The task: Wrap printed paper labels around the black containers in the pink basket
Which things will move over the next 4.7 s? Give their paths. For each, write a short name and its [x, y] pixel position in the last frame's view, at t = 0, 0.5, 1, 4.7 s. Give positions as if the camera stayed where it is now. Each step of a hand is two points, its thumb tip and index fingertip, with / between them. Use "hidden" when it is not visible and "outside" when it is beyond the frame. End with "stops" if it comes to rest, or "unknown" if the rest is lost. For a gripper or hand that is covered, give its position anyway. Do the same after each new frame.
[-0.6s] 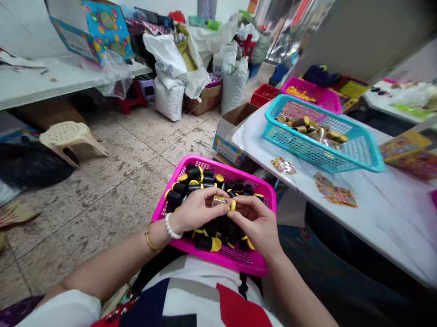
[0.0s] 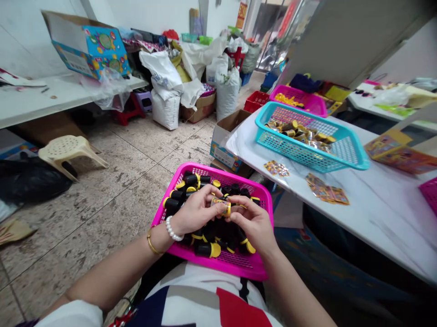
black container with yellow lid and printed label: [222, 207] [233, 220] [234, 235] hidden
left hand: [228, 204]/[224, 199] [239, 204]/[232, 210] [240, 223]/[230, 237] [232, 228]/[224, 217]
right hand: [228, 213]/[229, 201] [234, 228]/[239, 215] [242, 244]/[243, 238] [340, 154]/[330, 153]

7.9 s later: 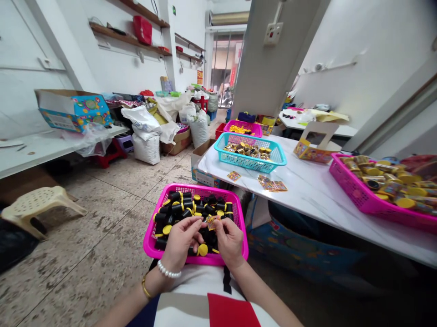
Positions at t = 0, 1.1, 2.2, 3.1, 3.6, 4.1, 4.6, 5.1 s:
printed paper label: [212, 222] [202, 226] [195, 219] [190, 217] [184, 221] [190, 216] stops
black container with yellow lid: hidden hidden hidden hidden [192, 248] [204, 217] stops
left hand: [202, 220]/[202, 219] [204, 225]/[200, 222] [192, 220]/[191, 220] [188, 220]/[184, 218] [183, 215]/[184, 217] [188, 213]/[186, 215] [190, 213]/[189, 214] [190, 213]/[189, 218]
right hand: [217, 221]/[215, 230] [210, 223]/[207, 228] [193, 222]/[196, 205] [195, 220]/[196, 224] [192, 254]/[191, 244] [203, 220]/[202, 211] [201, 219]/[199, 208] [201, 217]/[201, 212]

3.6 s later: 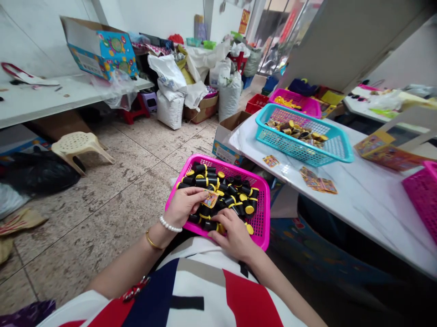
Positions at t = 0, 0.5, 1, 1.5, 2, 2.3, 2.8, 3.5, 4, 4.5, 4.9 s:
printed paper label: [210, 199] [217, 195] [219, 196] [217, 197] [220, 197] [220, 197] [222, 198] [225, 199] [223, 205] [228, 203] [230, 204]
black container with yellow lid: [213, 226] [234, 201] [232, 200] [231, 198] [233, 204] [232, 204] [235, 203] [237, 202] [232, 210] [230, 203] [231, 204]
left hand: [210, 193]/[209, 193] [216, 192]/[212, 193] [219, 192]/[216, 193] [219, 192]/[215, 197] [219, 193]/[219, 196] [219, 192]/[219, 197] [219, 193]/[219, 196] [223, 196]/[222, 198] [232, 207]/[231, 205] [238, 209]/[236, 201] [235, 208]/[234, 201]
right hand: [212, 231]/[212, 221] [233, 204]/[231, 194] [231, 202]/[229, 190] [230, 200]/[228, 194] [230, 205]/[232, 199] [231, 205]/[232, 199] [233, 205]/[233, 199] [235, 202]/[236, 198] [237, 216]/[234, 202] [238, 211]/[242, 204] [237, 208]/[239, 204]

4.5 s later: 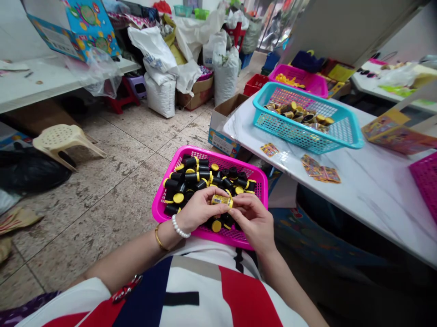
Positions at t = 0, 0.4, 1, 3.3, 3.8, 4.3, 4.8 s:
printed paper label: [270, 149] [270, 149] [270, 149] [270, 147] [222, 205] [222, 203] [218, 205]
left hand: [232, 208]/[230, 198] [228, 207]/[227, 198] [229, 203]/[224, 202] [190, 202]/[199, 198] [221, 200]/[218, 209] [213, 201]/[217, 206] [211, 205]/[211, 205]
right hand: [232, 210]/[235, 202] [231, 206]/[233, 201] [230, 206]/[231, 200] [275, 147]/[274, 149] [224, 200]/[224, 194] [228, 197]/[226, 209] [214, 207]/[214, 209]

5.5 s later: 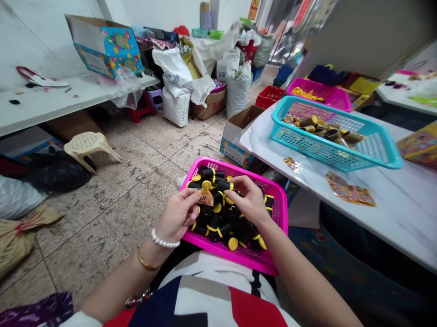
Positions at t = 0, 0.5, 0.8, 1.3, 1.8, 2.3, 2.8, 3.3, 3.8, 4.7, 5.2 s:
printed paper label: [206, 197] [217, 201] [218, 200] [221, 205] [220, 207] [226, 210] [229, 207] [236, 214] [344, 117] hidden hidden
black container with yellow lid: [224, 186] [232, 203] [232, 207] [233, 209] [224, 208] [228, 211] [231, 208] [237, 215] [341, 121] hidden hidden
printed paper label: [292, 163] [292, 163] [292, 163] [292, 163] [292, 163] [292, 163] [292, 163] [292, 163] [292, 163] [289, 161] [267, 177]
left hand: [204, 193]/[200, 197] [214, 196]/[212, 198] [216, 195]/[213, 199] [216, 201]/[217, 206] [235, 213]/[234, 207] [235, 218]/[234, 206] [232, 211]/[232, 205] [238, 202]/[236, 216] [233, 210]/[236, 209] [225, 215]/[225, 221] [236, 205]/[234, 203]
right hand: [225, 192]/[228, 185] [236, 209]/[236, 199] [233, 215]/[237, 206] [234, 217]/[235, 206] [233, 218]/[231, 206] [233, 222]/[238, 210] [235, 216]/[237, 210] [241, 217]/[243, 210] [335, 138]/[368, 114] [292, 162]/[290, 159] [275, 175]/[271, 177]

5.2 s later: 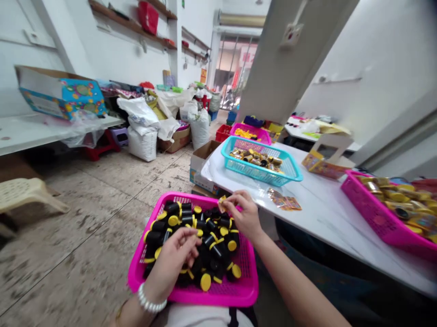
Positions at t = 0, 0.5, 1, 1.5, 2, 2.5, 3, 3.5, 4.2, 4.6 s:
printed paper label: [223, 203] [200, 241] [199, 247] [199, 248] [194, 244] [194, 248] [202, 244] [203, 243] [206, 252] [206, 245]
black container with yellow lid: hidden hidden hidden hidden hidden [219, 263] [218, 250] [216, 251] [209, 254] [208, 246]
left hand: [199, 237]/[199, 235] [197, 239]/[199, 237] [198, 247]/[195, 242] [194, 249]/[197, 247] [189, 239]/[186, 245] [195, 246]/[189, 244] [201, 239]/[195, 245] [198, 239]/[195, 237] [216, 261]/[214, 248] [211, 249]/[212, 241]
right hand: [228, 201]/[227, 203] [207, 241]/[204, 242] [203, 240]/[204, 250] [208, 240]/[208, 252] [203, 245]/[205, 254] [216, 266]/[215, 257] [218, 253]/[218, 243] [213, 256]/[217, 243] [220, 263]/[217, 249] [216, 256]/[218, 244]

